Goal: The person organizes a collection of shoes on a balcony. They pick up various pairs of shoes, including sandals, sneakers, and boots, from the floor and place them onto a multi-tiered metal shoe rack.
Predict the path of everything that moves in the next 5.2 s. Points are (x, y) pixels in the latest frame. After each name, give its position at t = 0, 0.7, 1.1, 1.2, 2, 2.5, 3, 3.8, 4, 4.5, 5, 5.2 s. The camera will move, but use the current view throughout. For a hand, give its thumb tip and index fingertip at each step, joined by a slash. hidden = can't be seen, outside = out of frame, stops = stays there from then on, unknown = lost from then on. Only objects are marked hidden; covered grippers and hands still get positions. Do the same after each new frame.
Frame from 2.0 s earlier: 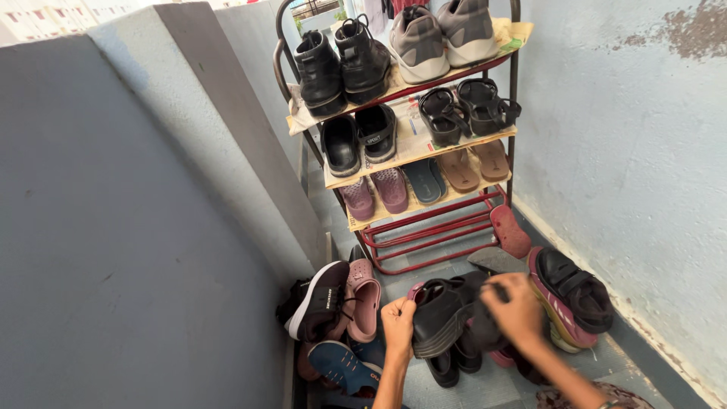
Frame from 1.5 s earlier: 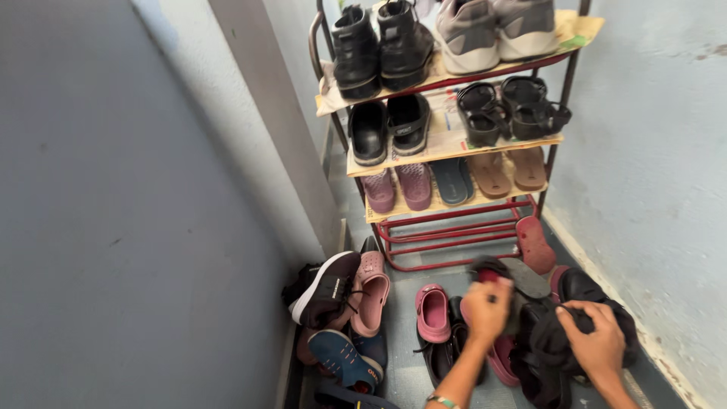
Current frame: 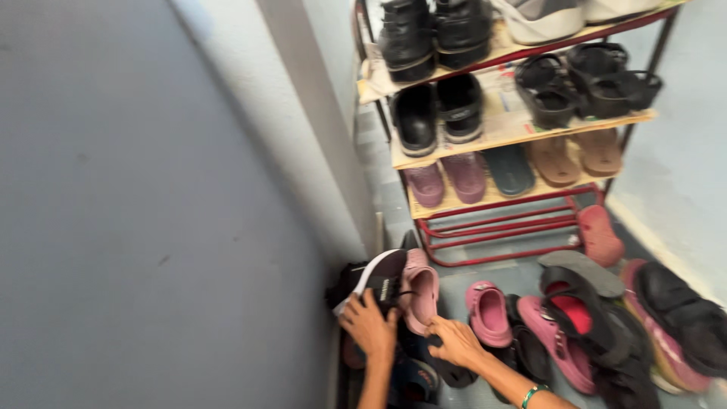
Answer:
black cloth: (452, 364) (652, 339) (620, 337) (630, 336) outside (514, 329) (508, 335) outside outside (521, 346) (460, 364) (469, 371)
dusty pink clog: (419, 293) (644, 264) (649, 264) (662, 261) (629, 272) stops
dusty pink clog: hidden hidden hidden hidden (385, 308) (385, 308) (390, 302) (694, 254) (692, 279) (703, 290) stops
black sneaker with white sole: (377, 282) (385, 287) (396, 283) (406, 277) (685, 329) stops
black sneaker with white sole: (343, 286) (343, 286) (343, 286) (343, 286) (343, 286) (343, 286) (343, 286) (343, 286) (343, 286) (383, 292) (379, 292) (373, 296)
blue sneaker with orange insole: (421, 337) (421, 337) (421, 337) (421, 337) (421, 337) (421, 337) (421, 337) (421, 337) (421, 337) (421, 337) (439, 328) (458, 348)
left hand: (396, 312)/(366, 290) (396, 318)/(366, 292) (399, 316)/(367, 299) (412, 308)/(380, 298) (648, 313)/(616, 285) (443, 304)/(425, 293) (384, 324)/(383, 313) outside/(700, 257) (690, 282)/(667, 266) (385, 303)/(362, 308) (386, 301)/(362, 308) (386, 304)/(366, 318)
right hand: (433, 350)/(431, 336) (635, 317)/(638, 300) (594, 301)/(597, 285) (604, 288)/(610, 272) (725, 300)/outside (488, 298)/(496, 294) (483, 310)/(489, 305) outside outside (495, 319)/(495, 300) (437, 345)/(440, 326) (451, 348)/(462, 341)

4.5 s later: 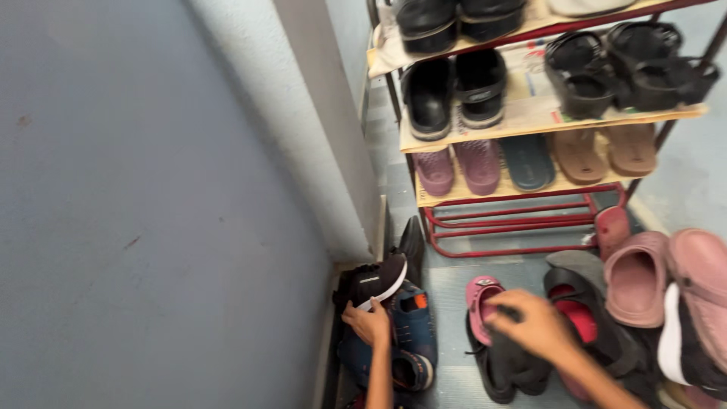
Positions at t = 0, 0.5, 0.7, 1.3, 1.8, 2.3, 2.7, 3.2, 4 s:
black cloth: (518, 352) (451, 361) (459, 369) (415, 288) (428, 290) (490, 337) (549, 383) (578, 379) (652, 346)
black strap shoe with red insole: (411, 248) (411, 248) (411, 248) (404, 241) (407, 244) (487, 265) (555, 306) (599, 349) (549, 366)
black sneaker with white sole: (375, 284) (373, 285) (366, 289) (348, 302) (353, 314) (365, 328) stops
blue sneaker with orange insole: (413, 320) (431, 323) (450, 344) (446, 355) stops
left hand: (377, 294)/(352, 298) (378, 292)/(352, 297) (378, 295)/(355, 308) (359, 289)/(352, 312) (380, 274)/(379, 286) (438, 292)/(449, 300) (462, 291)/(517, 295) (475, 321)/(560, 318) (471, 334)/(577, 333)
right hand: (492, 321)/(493, 300) (428, 340)/(432, 320) (443, 345)/(454, 337) (392, 268)/(398, 243) (408, 266)/(413, 249) (483, 298)/(493, 281) (532, 362)/(539, 331) (553, 363)/(556, 336) (652, 342)/(656, 311)

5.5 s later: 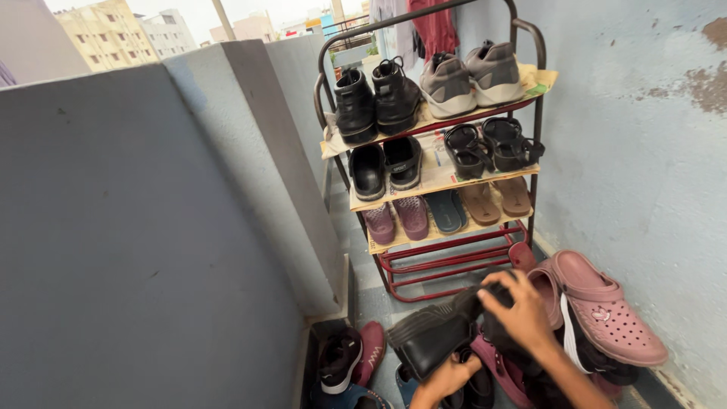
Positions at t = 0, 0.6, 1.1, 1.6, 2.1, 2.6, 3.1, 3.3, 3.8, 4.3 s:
black cloth: (500, 316) (457, 314) (481, 314) (511, 288) (501, 286) (478, 313) (510, 291) (463, 365) (474, 355) (493, 284)
black strap shoe with red insole: (437, 333) (433, 340) (424, 334) (434, 328) (434, 329) (436, 326) (439, 315) (436, 306) (450, 320) (462, 311)
left hand: (480, 357)/(473, 328) (480, 373)/(474, 342) (475, 365)/(467, 335) (471, 362)/(464, 342) (452, 349)/(449, 319) (438, 334)/(445, 325) (393, 317)/(430, 303) (378, 313)/(426, 298) (423, 303)/(447, 311) (453, 335)/(437, 344)
right hand: (473, 299)/(478, 287) (448, 328)/(446, 317) (489, 318)/(481, 304) (497, 298)/(491, 282) (490, 306)/(485, 291) (482, 326)/(476, 307) (493, 311)/(492, 295) (460, 375)/(456, 358) (487, 371)/(446, 315) (480, 289)/(493, 240)

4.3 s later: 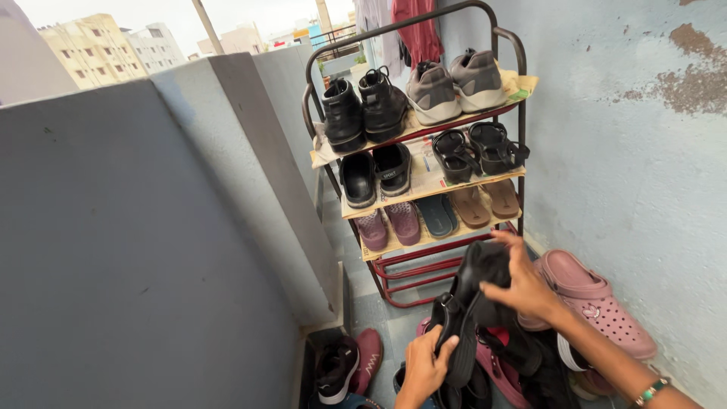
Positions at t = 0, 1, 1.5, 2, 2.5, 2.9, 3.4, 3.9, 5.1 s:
black cloth: (493, 284) (451, 377) (467, 363) (507, 328) (489, 311) (498, 316) (521, 368) (531, 401) (535, 377)
black strap shoe with red insole: (511, 344) (511, 344) (511, 344) (511, 344) (511, 344) (511, 344) (511, 344) (477, 305) (461, 335)
black strap shoe with red insole: (463, 312) (437, 319) (440, 334) (454, 334) (459, 340) (460, 345) (423, 329) (407, 346) (416, 338)
left hand: (455, 336)/(439, 346) (396, 318)/(420, 328) (414, 333)/(432, 319) (422, 325)/(448, 318) (462, 348)/(454, 355) (463, 353)/(455, 356) (440, 355)/(434, 350) (436, 376)/(424, 372) (439, 394)/(434, 360)
right hand: (480, 289)/(491, 240) (454, 393)/(439, 372) (463, 357)/(469, 338) (504, 307)/(517, 294) (479, 296)/(480, 277) (480, 288)/(482, 269) (494, 338)/(498, 315) (503, 358)/(507, 330) (515, 364)/(518, 329)

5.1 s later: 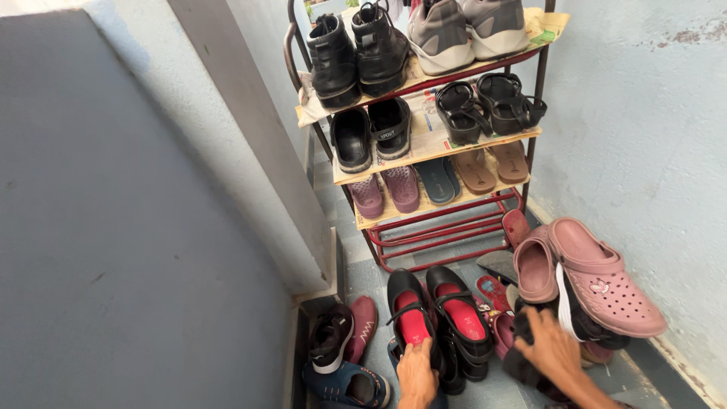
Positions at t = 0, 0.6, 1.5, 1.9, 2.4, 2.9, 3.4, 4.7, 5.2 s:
black cloth: (527, 347) (546, 332) (546, 332) (544, 335) (540, 340) (535, 345) (542, 384) (528, 337) (484, 321)
black strap shoe with red insole: (459, 315) (460, 312) (436, 226) (410, 231) stops
black strap shoe with red insole: (411, 318) (409, 319) (399, 240) (381, 237) stops
left hand: (434, 375)/(429, 340) (427, 380)/(427, 341) (409, 268)/(412, 255) (387, 242)/(389, 229) (396, 262)/(385, 237) (433, 302)/(417, 282) (446, 319)/(423, 287) (482, 350)/(461, 338) (455, 305)/(467, 300)
right hand: (516, 346)/(522, 310) (479, 348)/(484, 331) (445, 247)/(450, 239) (415, 234)/(419, 228) (428, 251)/(430, 228) (514, 317)/(520, 302) (505, 321)/(506, 310) (529, 337)/(526, 323) (500, 292)/(488, 293)

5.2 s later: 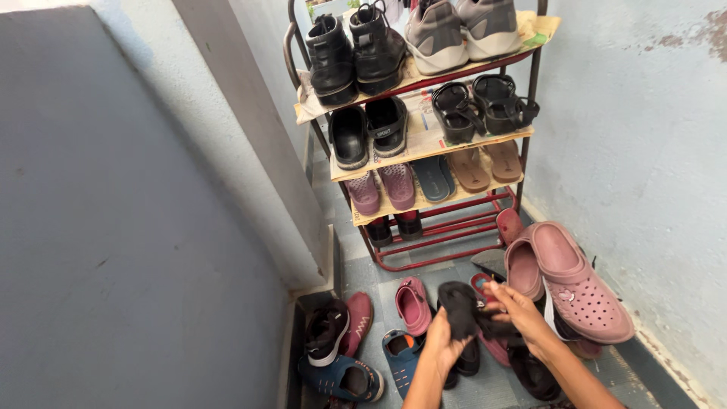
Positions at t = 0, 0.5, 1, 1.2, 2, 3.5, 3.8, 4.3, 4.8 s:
black cloth: (477, 316) (474, 308) (508, 302) (513, 288) (466, 311) (495, 288) (505, 284) (534, 249) (482, 296)
black strap shoe with black insole: (438, 357) (438, 357) (432, 347) (422, 335) (426, 311) (470, 278) (469, 280) (451, 284) (436, 304)
left hand: (449, 300)/(461, 295) (471, 309)/(451, 291) (446, 363)/(440, 354) (421, 338)/(417, 331) (392, 304)/(397, 321) (454, 308)/(461, 301) (410, 291)/(466, 274) (403, 297)/(444, 283) (477, 343)/(471, 313)
right hand: (493, 287)/(481, 288) (472, 297)/(466, 293) (505, 295)/(507, 286) (507, 287)/(512, 276) (470, 299)/(470, 280) (478, 288)/(489, 269) (492, 286)/(508, 270) (508, 270)/(515, 250) (468, 299)/(461, 278)

